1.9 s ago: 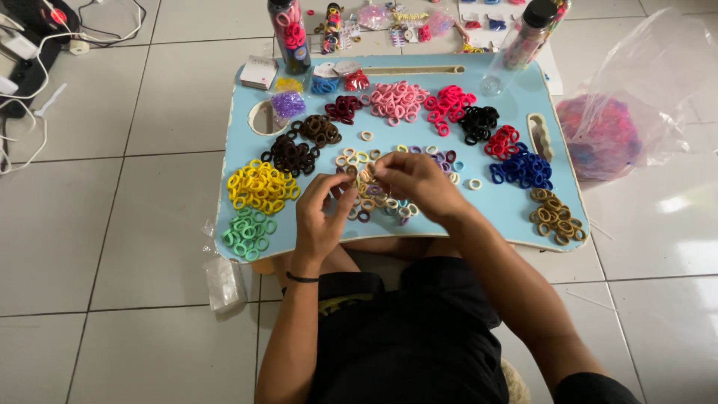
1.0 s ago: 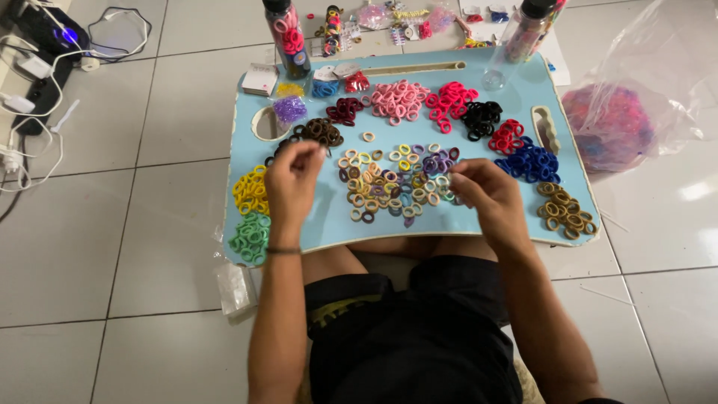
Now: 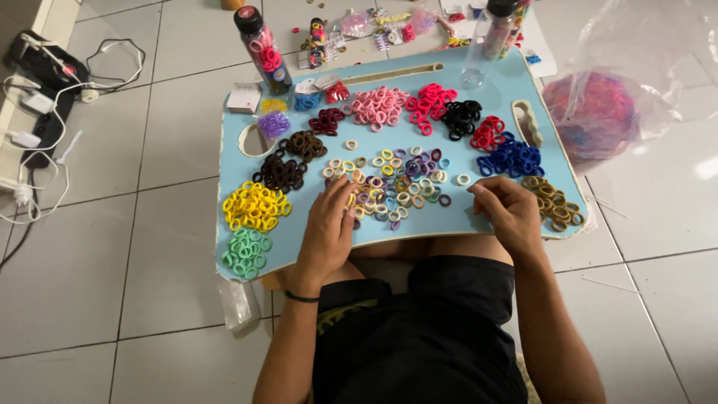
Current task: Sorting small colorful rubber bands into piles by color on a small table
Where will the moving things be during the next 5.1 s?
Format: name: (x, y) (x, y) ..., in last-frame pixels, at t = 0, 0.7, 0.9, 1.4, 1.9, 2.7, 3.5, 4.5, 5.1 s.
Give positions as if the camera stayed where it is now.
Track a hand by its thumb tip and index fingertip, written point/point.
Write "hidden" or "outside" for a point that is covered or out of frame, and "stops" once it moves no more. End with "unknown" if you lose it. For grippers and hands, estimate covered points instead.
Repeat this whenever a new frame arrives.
left hand: (352, 210)/(357, 182) (382, 165)/(373, 139) (388, 168)/(383, 145) (440, 174)/(437, 149) (430, 193)/(434, 168) (403, 226)/(396, 220) (333, 198)/(343, 182) (363, 234)/(354, 181) (351, 199)/(350, 176)
right hand: (475, 185)/(470, 188) (472, 188)/(469, 191) (472, 189)/(468, 192) (470, 190)/(466, 193) (471, 190)/(468, 195) (470, 192)/(467, 194) (475, 193)/(475, 183) (447, 206)/(449, 183) (447, 204)/(449, 184)

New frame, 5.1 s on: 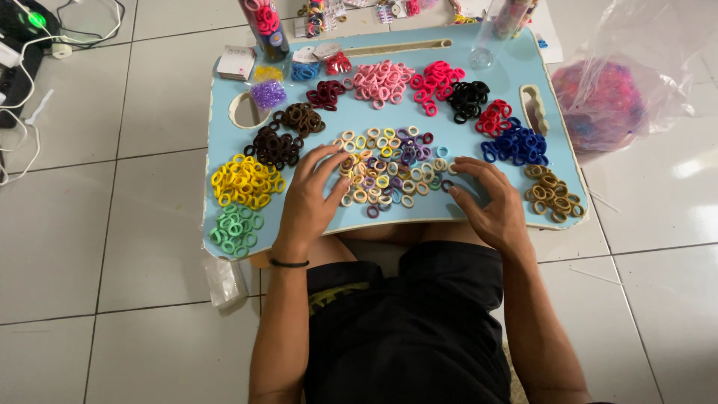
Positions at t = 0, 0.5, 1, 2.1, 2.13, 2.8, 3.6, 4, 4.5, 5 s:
left hand: (350, 179)/(350, 154) (365, 166)/(364, 153) (367, 149)/(357, 150) (343, 175)/(349, 154) (342, 175)/(349, 154) (338, 178)/(347, 156) stops
right hand: (450, 190)/(453, 169) (451, 189)/(453, 169) (452, 187)/(454, 171) (454, 184)/(456, 170) (454, 184)/(456, 170) (448, 183)/(449, 169) (404, 178)/(407, 172) (422, 164)/(421, 157) (414, 200)/(414, 194) (413, 187)/(416, 181)

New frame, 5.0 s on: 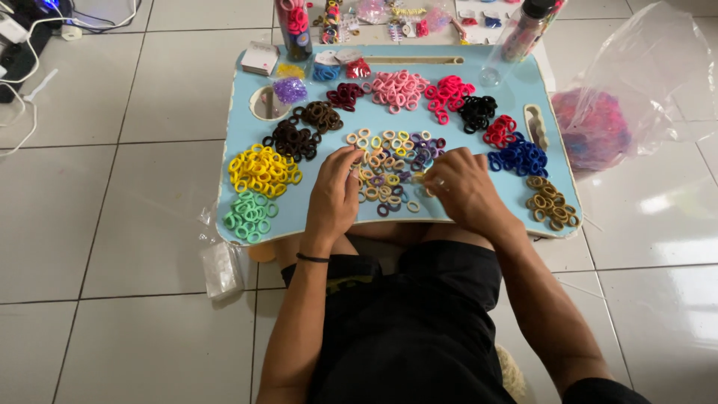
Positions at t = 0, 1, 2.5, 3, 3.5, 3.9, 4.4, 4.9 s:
tan rubber band: (425, 180) (559, 194) hidden hidden hidden hidden hidden hidden
tan rubber band: hidden hidden hidden hidden hidden (401, 155) (398, 165) (352, 168)
left hand: (356, 172)/(362, 152) (357, 169)/(364, 151) (348, 170)/(357, 156) (345, 168)/(355, 151) (347, 171)/(346, 168) (356, 183)/(351, 182) (349, 169)/(346, 171) (349, 168)/(341, 162)
right hand: (425, 183)/(429, 178) (562, 198)/(567, 197) (394, 145)/(395, 141) (377, 172)/(381, 169) (382, 164)/(386, 161) (402, 158)/(406, 152) (405, 167)/(408, 161) (358, 176)/(355, 167)

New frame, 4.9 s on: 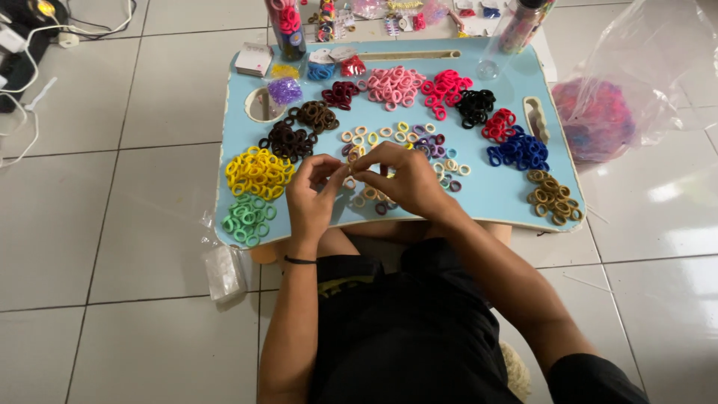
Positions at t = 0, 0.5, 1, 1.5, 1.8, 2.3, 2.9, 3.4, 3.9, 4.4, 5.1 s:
tan rubber band: (350, 169) (340, 168) (477, 170) (535, 182) (546, 180) hidden hidden hidden hidden hidden hidden
left hand: (348, 169)/(339, 163) (334, 166)/(332, 159) (340, 168)/(347, 168) (344, 168)/(351, 169) (343, 167)/(349, 168) (343, 166)/(351, 167) (347, 168)/(352, 168) (349, 168)/(354, 166) (396, 208)/(386, 162) (402, 211)/(383, 150) (378, 189)/(385, 157)
right hand: (356, 177)/(353, 168) (345, 170)/(346, 169) (477, 177)/(479, 168) (536, 189)/(538, 185) (541, 184)/(551, 178) (448, 204)/(464, 160) (393, 187)/(411, 138) (424, 164)/(423, 144) (467, 145)/(453, 134) (404, 183)/(431, 129) (408, 177)/(407, 158)

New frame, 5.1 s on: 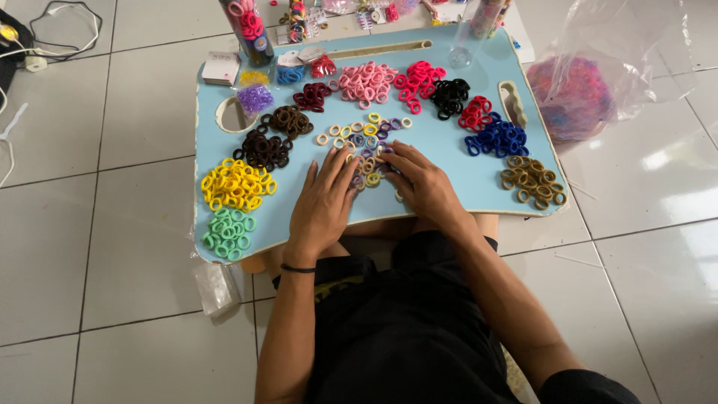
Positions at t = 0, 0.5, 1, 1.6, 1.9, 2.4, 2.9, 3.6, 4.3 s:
left hand: (354, 190)/(358, 157) (355, 188)/(357, 158) (348, 184)/(345, 151) (332, 179)/(334, 150) (330, 179)/(331, 152) (330, 179)/(333, 153) (328, 178)/(332, 153) (319, 175)/(327, 151) (317, 174)/(325, 150)
right hand: (383, 175)/(380, 156) (382, 156)/(375, 141) (357, 185)/(353, 131) (437, 203)/(434, 188) (428, 193)/(431, 186) (420, 164)/(418, 153) (397, 156)/(397, 151) (368, 153)/(369, 145) (350, 168)/(352, 161)

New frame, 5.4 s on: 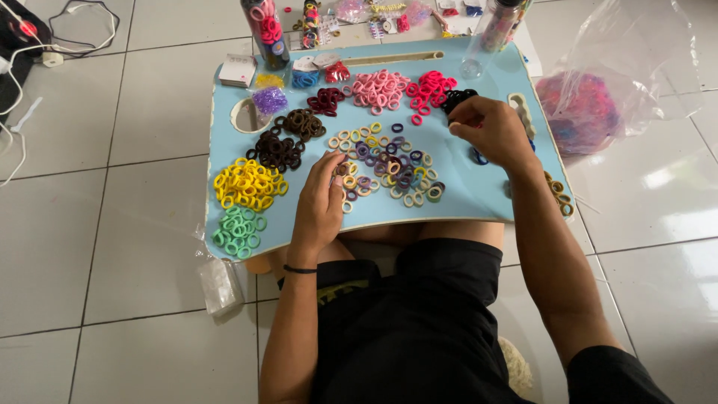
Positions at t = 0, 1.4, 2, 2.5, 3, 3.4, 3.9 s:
pile of mixed pastel rubber bands: (386, 165) (386, 165) (385, 169) (391, 173) (391, 178) (387, 172) (387, 172)
right hand: (452, 132)/(451, 119) (381, 135)/(377, 125) (395, 126)/(385, 122) (350, 158)/(339, 139) (367, 160)/(361, 155) (443, 198)/(450, 192) (433, 195)/(440, 192)

